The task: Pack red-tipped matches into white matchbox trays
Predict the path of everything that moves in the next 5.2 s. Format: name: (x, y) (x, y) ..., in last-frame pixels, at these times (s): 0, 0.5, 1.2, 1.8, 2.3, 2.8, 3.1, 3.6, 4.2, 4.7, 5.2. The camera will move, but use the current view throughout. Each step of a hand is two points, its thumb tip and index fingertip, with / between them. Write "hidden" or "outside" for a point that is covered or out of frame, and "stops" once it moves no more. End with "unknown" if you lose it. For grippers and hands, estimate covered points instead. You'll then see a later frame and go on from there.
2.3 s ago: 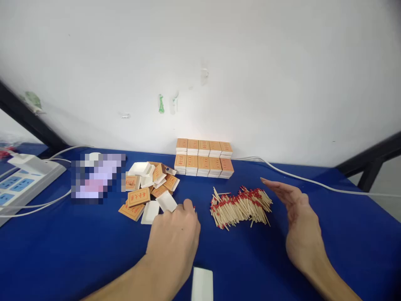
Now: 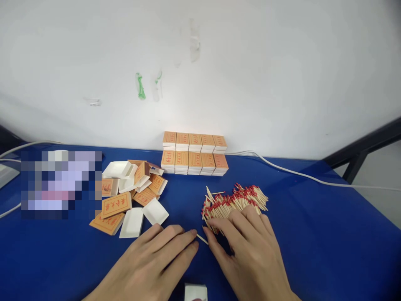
small bunch of red-tipped matches: (201, 238) (201, 238) (202, 240) (201, 241) (200, 242) (198, 241) (198, 241) (198, 240) (194, 233) (198, 243) (200, 244)
left hand: (206, 289)/(200, 244) (201, 281)/(201, 245) (194, 268)/(204, 242) (200, 274)/(203, 249) (197, 275)/(202, 250) (188, 274)/(196, 268) (185, 267)/(195, 265) (181, 254)/(190, 236) (181, 262)/(202, 239) (173, 248)/(197, 227) (167, 257)/(203, 232)
right hand: (212, 220)/(211, 227) (212, 223)/(210, 231) (213, 226)/(211, 236) (220, 229)/(214, 237) (219, 227)/(209, 237) (204, 222)/(203, 242) (208, 216)/(207, 229) (204, 222)/(203, 235) (205, 231)/(200, 241) (218, 247)/(215, 257) (217, 245)/(211, 254)

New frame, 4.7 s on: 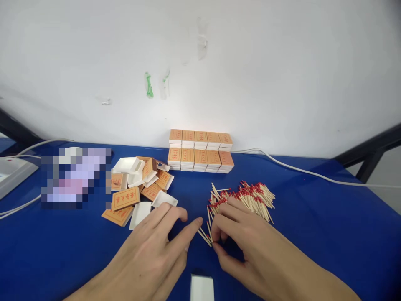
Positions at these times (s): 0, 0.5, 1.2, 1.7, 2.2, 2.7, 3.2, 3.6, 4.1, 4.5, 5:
left hand: (180, 239)/(203, 221) (175, 248)/(209, 225) (177, 252)/(213, 226) (183, 255)/(209, 225) (189, 250)/(202, 238) (192, 256)/(198, 251) (191, 248)/(203, 221) (194, 253)/(203, 219) (191, 252)/(204, 224) (192, 251)/(206, 225) (187, 241)/(199, 226)
right hand: (225, 241)/(221, 250) (223, 239)/(217, 247) (225, 239)/(223, 249) (234, 241)/(232, 249) (209, 223)/(211, 232) (216, 216)/(214, 222) (217, 223)/(218, 233) (214, 223)/(214, 232) (224, 210)/(221, 219) (224, 209)/(221, 218) (207, 226)/(204, 234)

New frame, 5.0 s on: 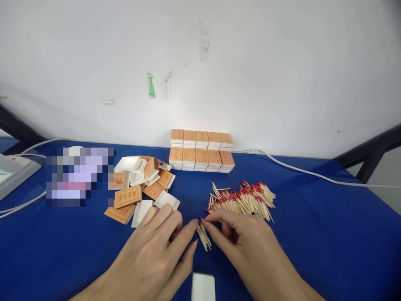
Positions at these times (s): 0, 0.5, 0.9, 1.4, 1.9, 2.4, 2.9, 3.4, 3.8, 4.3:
left hand: (188, 239)/(200, 224) (190, 246)/(197, 248) (189, 250)/(200, 252) (187, 247)/(203, 243) (193, 244)/(203, 245) (194, 243)/(206, 244) (191, 247)/(204, 245) (190, 248)/(204, 244) (191, 248)/(204, 247) (187, 253)/(205, 252)
right hand: (208, 224)/(204, 232) (210, 215)/(204, 219) (214, 229)/(212, 236) (226, 218)/(221, 221) (228, 216)/(223, 225) (227, 216)/(222, 225) (227, 218)/(221, 228) (226, 220)/(220, 231) (227, 216)/(222, 223) (228, 217)/(222, 224)

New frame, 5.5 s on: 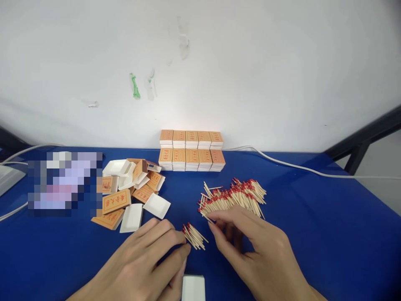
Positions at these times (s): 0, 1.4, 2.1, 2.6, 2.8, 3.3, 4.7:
left hand: (176, 253)/(192, 255) (179, 253)/(187, 264) (180, 252)/(192, 261) (180, 253)/(191, 259) (180, 254)/(191, 259) (180, 255)/(191, 259) (182, 252)/(188, 264)
right hand: (219, 224)/(210, 225) (216, 217)/(207, 219) (218, 217)/(211, 220) (216, 218)/(214, 227) (213, 223)/(211, 233) (220, 216)/(217, 225) (209, 223)/(199, 216)

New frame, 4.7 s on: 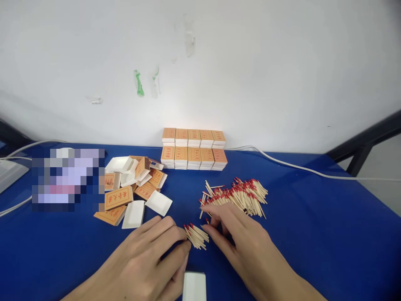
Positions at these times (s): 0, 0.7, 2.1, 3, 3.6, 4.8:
left hand: (184, 248)/(190, 260) (184, 249)/(188, 263) (184, 252)/(192, 261) (183, 253)/(191, 262) (182, 252)/(196, 250) (187, 237)/(194, 209)
right hand: (211, 221)/(201, 213) (204, 211)/(211, 219) (216, 217)/(213, 220) (216, 210)/(212, 217) (216, 211)/(212, 218) (202, 232)/(201, 209)

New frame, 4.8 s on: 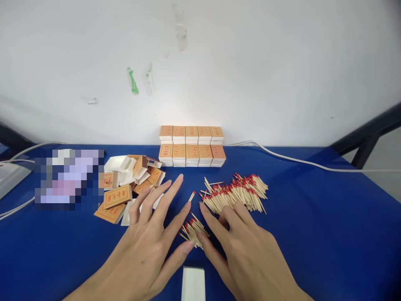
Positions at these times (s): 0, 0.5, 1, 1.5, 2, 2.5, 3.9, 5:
left hand: (185, 233)/(192, 206) (179, 230)/(191, 208) (180, 229)/(195, 208) (185, 225)/(190, 198) (190, 234)/(198, 203) (176, 223)/(185, 208) (186, 240)/(176, 234) (186, 239)/(175, 241)
right hand: (201, 229)/(200, 206) (203, 227)/(192, 211) (209, 218)/(202, 201) (205, 221)/(196, 205) (207, 217)/(196, 199) (205, 220)/(194, 194) (219, 237)/(199, 215) (214, 209)/(216, 217)

